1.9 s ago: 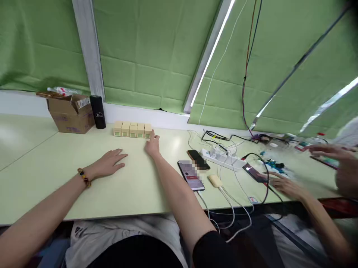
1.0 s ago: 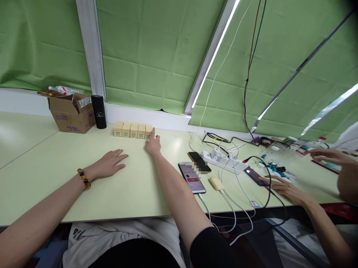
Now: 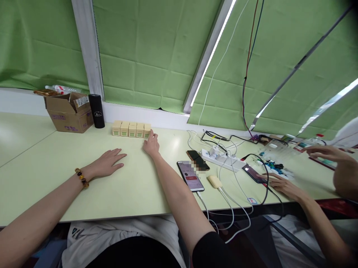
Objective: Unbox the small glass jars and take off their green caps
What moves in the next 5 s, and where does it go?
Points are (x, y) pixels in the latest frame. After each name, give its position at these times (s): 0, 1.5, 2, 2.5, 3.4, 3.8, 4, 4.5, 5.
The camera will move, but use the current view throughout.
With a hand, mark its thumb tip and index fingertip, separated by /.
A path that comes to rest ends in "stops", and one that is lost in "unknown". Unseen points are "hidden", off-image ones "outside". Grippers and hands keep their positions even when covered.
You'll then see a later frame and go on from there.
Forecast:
small yellow carton: (147, 132) (147, 132) (147, 132) (147, 132) (148, 133) (146, 141) (137, 149) (132, 155) (133, 155)
left hand: (124, 164)/(126, 154) (123, 164)/(126, 154) (124, 164)/(126, 154) (124, 164)/(126, 154) (123, 164)/(125, 154) (123, 164)/(125, 154) (124, 160)/(125, 148) (133, 163)/(135, 154) (128, 163)/(129, 155)
right hand: (147, 141)/(151, 130) (148, 142)/(149, 132) (180, 141)/(180, 132) (153, 139)/(153, 131) (150, 136)/(152, 132) (146, 145)/(153, 137) (138, 152)/(142, 143) (134, 160)/(138, 149) (137, 160)/(139, 149)

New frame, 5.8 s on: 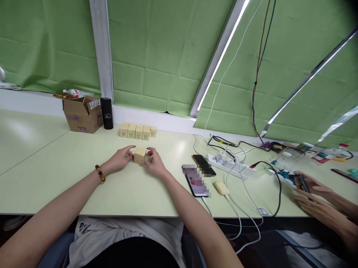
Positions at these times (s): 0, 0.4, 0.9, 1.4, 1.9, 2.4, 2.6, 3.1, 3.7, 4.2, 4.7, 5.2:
small yellow carton: (140, 156) (142, 155) (143, 156) (143, 154) (142, 154) (143, 154) (143, 154) (143, 155) (141, 154) (142, 151) (140, 150) (140, 148)
left hand: (134, 157)/(136, 146) (134, 158)/(136, 156) (134, 155)/(136, 151) (143, 162)/(141, 149) (137, 157)/(144, 147) (139, 158)/(145, 151) (139, 158)/(145, 151) (138, 158)/(145, 153) (138, 160)/(142, 149) (138, 157)/(141, 148) (139, 156)/(141, 142) (138, 155)/(140, 142)
right hand: (143, 162)/(146, 149) (150, 156)/(150, 148) (152, 159)/(150, 149) (143, 157)/(147, 146) (143, 157)/(146, 145) (143, 161)/(145, 144) (143, 161)/(145, 145) (144, 161)/(146, 145) (148, 156)/(150, 143) (159, 149)/(162, 141) (157, 154)/(147, 144) (148, 156)/(141, 151)

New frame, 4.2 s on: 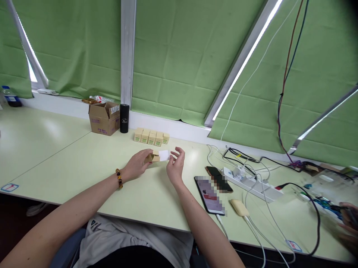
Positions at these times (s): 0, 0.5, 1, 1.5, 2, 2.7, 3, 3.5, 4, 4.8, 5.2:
small yellow carton: (156, 156) (154, 156) (155, 154) (155, 156) (158, 156) (148, 146) (145, 149) (148, 147) (155, 154) (159, 151) (158, 151)
small clear glass jar: hidden hidden hidden hidden hidden (162, 158) (158, 166) (157, 169) stops
green cap with white insert: hidden (152, 157) (153, 155) (153, 157) (158, 157) (165, 157) (160, 163) (157, 166) stops
left hand: (151, 162)/(154, 154) (152, 161)/(155, 148) (151, 160)/(154, 147) (151, 162)/(156, 149) (153, 163)/(161, 153) (145, 153)/(145, 139) (146, 149)/(143, 137) (143, 146)/(148, 143) (148, 149)/(155, 147) (154, 159)/(155, 145) (154, 159)/(156, 146)
right hand: (172, 156)/(175, 148) (170, 161)/(161, 150) (161, 162)/(155, 156) (161, 160)/(159, 155) (159, 159)/(159, 161) (168, 153)/(169, 155) (163, 159)/(162, 161) (160, 159)/(159, 158) (157, 158)/(156, 156) (162, 154)/(163, 153) (161, 155)/(163, 153)

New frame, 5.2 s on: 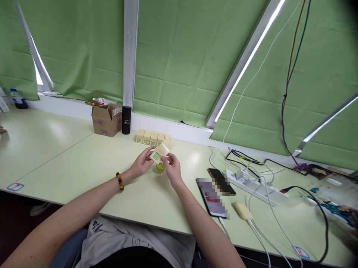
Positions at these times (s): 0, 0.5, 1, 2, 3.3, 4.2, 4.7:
small yellow carton: (160, 153) (160, 153) (159, 154) (162, 154) (162, 153) (156, 152) (129, 145)
left hand: (156, 160)/(157, 147) (155, 161)/(157, 148) (157, 166)/(157, 150) (156, 159)/(156, 149) (155, 157)/(153, 157) (145, 152)/(149, 154) (125, 145)/(121, 138)
right hand: (162, 156)/(164, 154) (161, 157)/(164, 155) (164, 155)/(164, 156) (164, 155)/(161, 155) (166, 156)/(165, 153) (170, 159)/(170, 156) (169, 160)/(169, 157)

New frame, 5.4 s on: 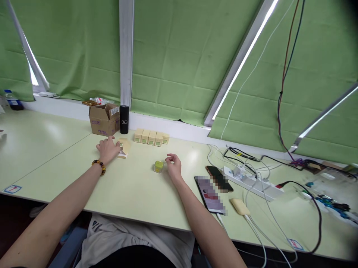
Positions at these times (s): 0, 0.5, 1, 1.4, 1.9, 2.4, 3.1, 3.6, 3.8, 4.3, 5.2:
small clear glass jar: (158, 168) (157, 164) (157, 159) (155, 157) (151, 156) (153, 159) (153, 157) (156, 159) stops
green cap with white insert: (159, 165) (159, 161) (159, 157) (158, 155) (155, 155) (157, 158) (155, 155) (157, 156) (155, 157) (152, 159) (150, 158)
left hand: (120, 143)/(115, 139) (148, 161)/(153, 154) (153, 158)/(156, 156) (155, 159)/(159, 152) (146, 159)/(153, 154) (147, 161)/(155, 157) (150, 153)/(151, 152) (152, 155)/(151, 152) (151, 154)/(152, 151) (152, 157)/(154, 155) (150, 152)/(150, 154)

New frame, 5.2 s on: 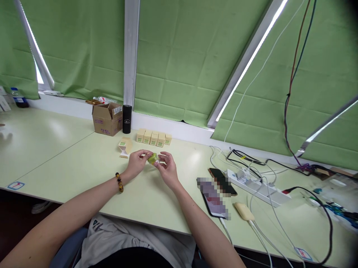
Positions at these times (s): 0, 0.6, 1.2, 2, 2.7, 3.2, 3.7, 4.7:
small clear glass jar: (157, 161) (162, 158) (164, 156) (172, 160) stops
green cap with white insert: (153, 159) (145, 151) (146, 151) (147, 151) (147, 152) (154, 159) (156, 159) (157, 158)
left hand: (152, 152)/(153, 155) (144, 145)/(143, 149) (145, 146)/(143, 150) (145, 148)/(144, 150) (146, 148)/(145, 151) (156, 157)/(154, 160) (156, 164)/(159, 162) (154, 161)/(158, 156)
right hand: (154, 162)/(161, 153) (161, 161)/(166, 151) (164, 161)/(167, 151) (175, 163)/(177, 153) (172, 161)/(173, 152) (154, 165)/(157, 155) (155, 163)/(158, 156) (158, 158)/(158, 153)

